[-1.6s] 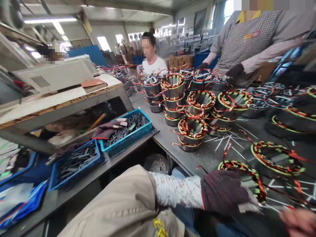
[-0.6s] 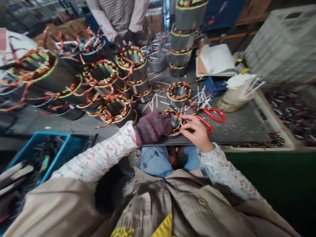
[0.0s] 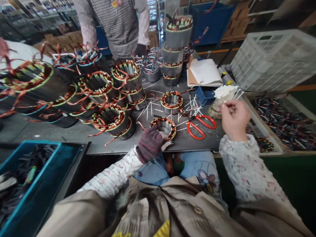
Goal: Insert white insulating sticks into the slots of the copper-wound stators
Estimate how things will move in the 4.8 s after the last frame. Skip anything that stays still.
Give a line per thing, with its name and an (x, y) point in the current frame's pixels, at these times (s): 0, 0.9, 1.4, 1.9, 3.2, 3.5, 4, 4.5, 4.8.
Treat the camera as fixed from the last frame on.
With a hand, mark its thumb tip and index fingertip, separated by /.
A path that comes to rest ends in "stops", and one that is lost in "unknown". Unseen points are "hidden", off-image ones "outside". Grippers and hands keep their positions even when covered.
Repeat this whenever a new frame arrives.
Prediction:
copper-wound stator: (162, 130) (162, 130) (162, 130) (162, 130) (168, 131) (168, 133) (169, 133) (169, 133) (166, 136)
white insulating stick: (234, 99) (174, 139) (175, 137) (174, 138) (177, 117) (176, 115) hidden hidden hidden
left hand: (170, 142)/(167, 139) (170, 137)/(169, 124) (171, 137)/(174, 134) (170, 138)/(170, 135) (160, 137)/(163, 136) (164, 142)/(165, 138) (174, 144)/(170, 140) (173, 144)/(169, 138) (174, 147)/(169, 143)
right hand: (218, 106)/(218, 107) (177, 140)/(177, 144) (173, 136)/(176, 142) (177, 145)/(177, 152) (178, 142)/(170, 138) (178, 140)/(170, 137) (181, 138)/(175, 137) (180, 138)/(174, 137) (197, 130)/(196, 130)

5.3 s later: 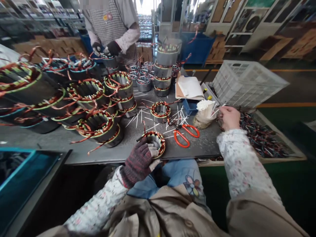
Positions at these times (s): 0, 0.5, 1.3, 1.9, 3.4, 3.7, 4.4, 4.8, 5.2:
copper-wound stator: (153, 145) (153, 141) (151, 141) (153, 139) (152, 139) (149, 141) (146, 141) stops
red-handled scissors: (184, 132) (184, 132) (184, 132) (184, 132) (184, 132) (182, 136) (177, 144) stops
left hand: (159, 158)/(159, 156) (161, 152)/(160, 145) (158, 153)/(156, 134) (159, 151)/(162, 147) (158, 148)/(156, 141) (158, 151)/(158, 137) (155, 155)/(152, 134) (154, 155)/(150, 134) (155, 155)/(149, 133)

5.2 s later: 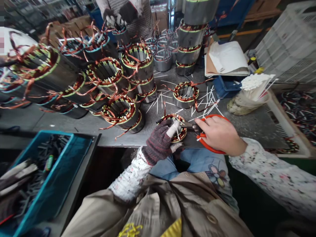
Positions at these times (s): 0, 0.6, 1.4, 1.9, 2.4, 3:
copper-wound stator: (173, 129) (172, 129) (169, 128) (157, 113) (154, 128) (109, 101)
red-handled scissors: (207, 132) (215, 143) (211, 143) (220, 128) stops
left hand: (182, 144)/(178, 120) (182, 143)/(178, 120) (180, 140)/(170, 117) (169, 124)/(161, 116) (163, 123)/(159, 124) (128, 113)/(115, 105)
right hand: (199, 131)/(196, 120) (207, 141)/(204, 130) (204, 138)/(198, 131) (220, 126)/(219, 123) (218, 127)/(220, 131) (218, 126)/(219, 130)

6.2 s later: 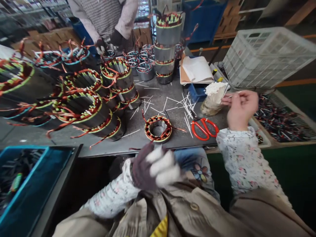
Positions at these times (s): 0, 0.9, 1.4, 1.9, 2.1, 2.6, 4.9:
white insulating stick: (232, 96) (182, 155) (178, 152) (176, 148) (172, 142) (170, 141) (167, 117)
left hand: (166, 149)/(160, 137) (169, 139)/(166, 126) (167, 138)/(163, 121) (167, 138)/(162, 120) (166, 137)/(162, 119) (167, 138)/(163, 121) (156, 136)/(159, 135)
right hand: (232, 92)/(238, 95) (171, 145)/(182, 146) unknown

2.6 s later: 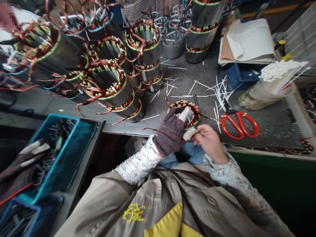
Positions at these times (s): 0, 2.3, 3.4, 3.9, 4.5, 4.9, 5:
white insulating stick: (195, 132) (194, 104) hidden hidden hidden hidden hidden
white insulating stick: hidden hidden (211, 121) (213, 130) (199, 127) (195, 125) (196, 125)
left hand: (193, 128)/(192, 108) (178, 124)/(182, 123) (193, 129)/(191, 123) (194, 128)/(196, 109) (194, 125)/(195, 104) (194, 123)/(197, 121) (194, 123)/(197, 122)
right hand: (189, 130)/(195, 131) (186, 126)/(187, 126) (212, 144)/(209, 147) (220, 149)/(213, 149) (204, 134)/(199, 137) (198, 124)/(196, 131) (196, 123)/(196, 130)

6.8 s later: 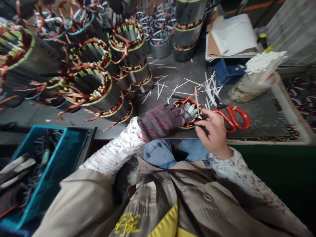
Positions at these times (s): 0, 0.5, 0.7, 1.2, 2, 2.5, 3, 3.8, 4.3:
white insulating stick: hidden (275, 64) (274, 70) (201, 140) (194, 132) (194, 125) stops
left hand: (182, 122)/(183, 123) (186, 129)/(185, 127) (190, 128)/(190, 121) (190, 128)/(191, 120) (187, 126)/(191, 108) (187, 124)/(191, 106) (191, 123)/(194, 120) stops
right hand: (199, 124)/(198, 124) (255, 73)/(258, 76) (259, 82)/(261, 85) (209, 145)/(206, 152) (197, 128)/(193, 134) (193, 123)/(190, 129) (193, 123)/(193, 131) (191, 122)/(195, 131) (191, 123)/(196, 130)

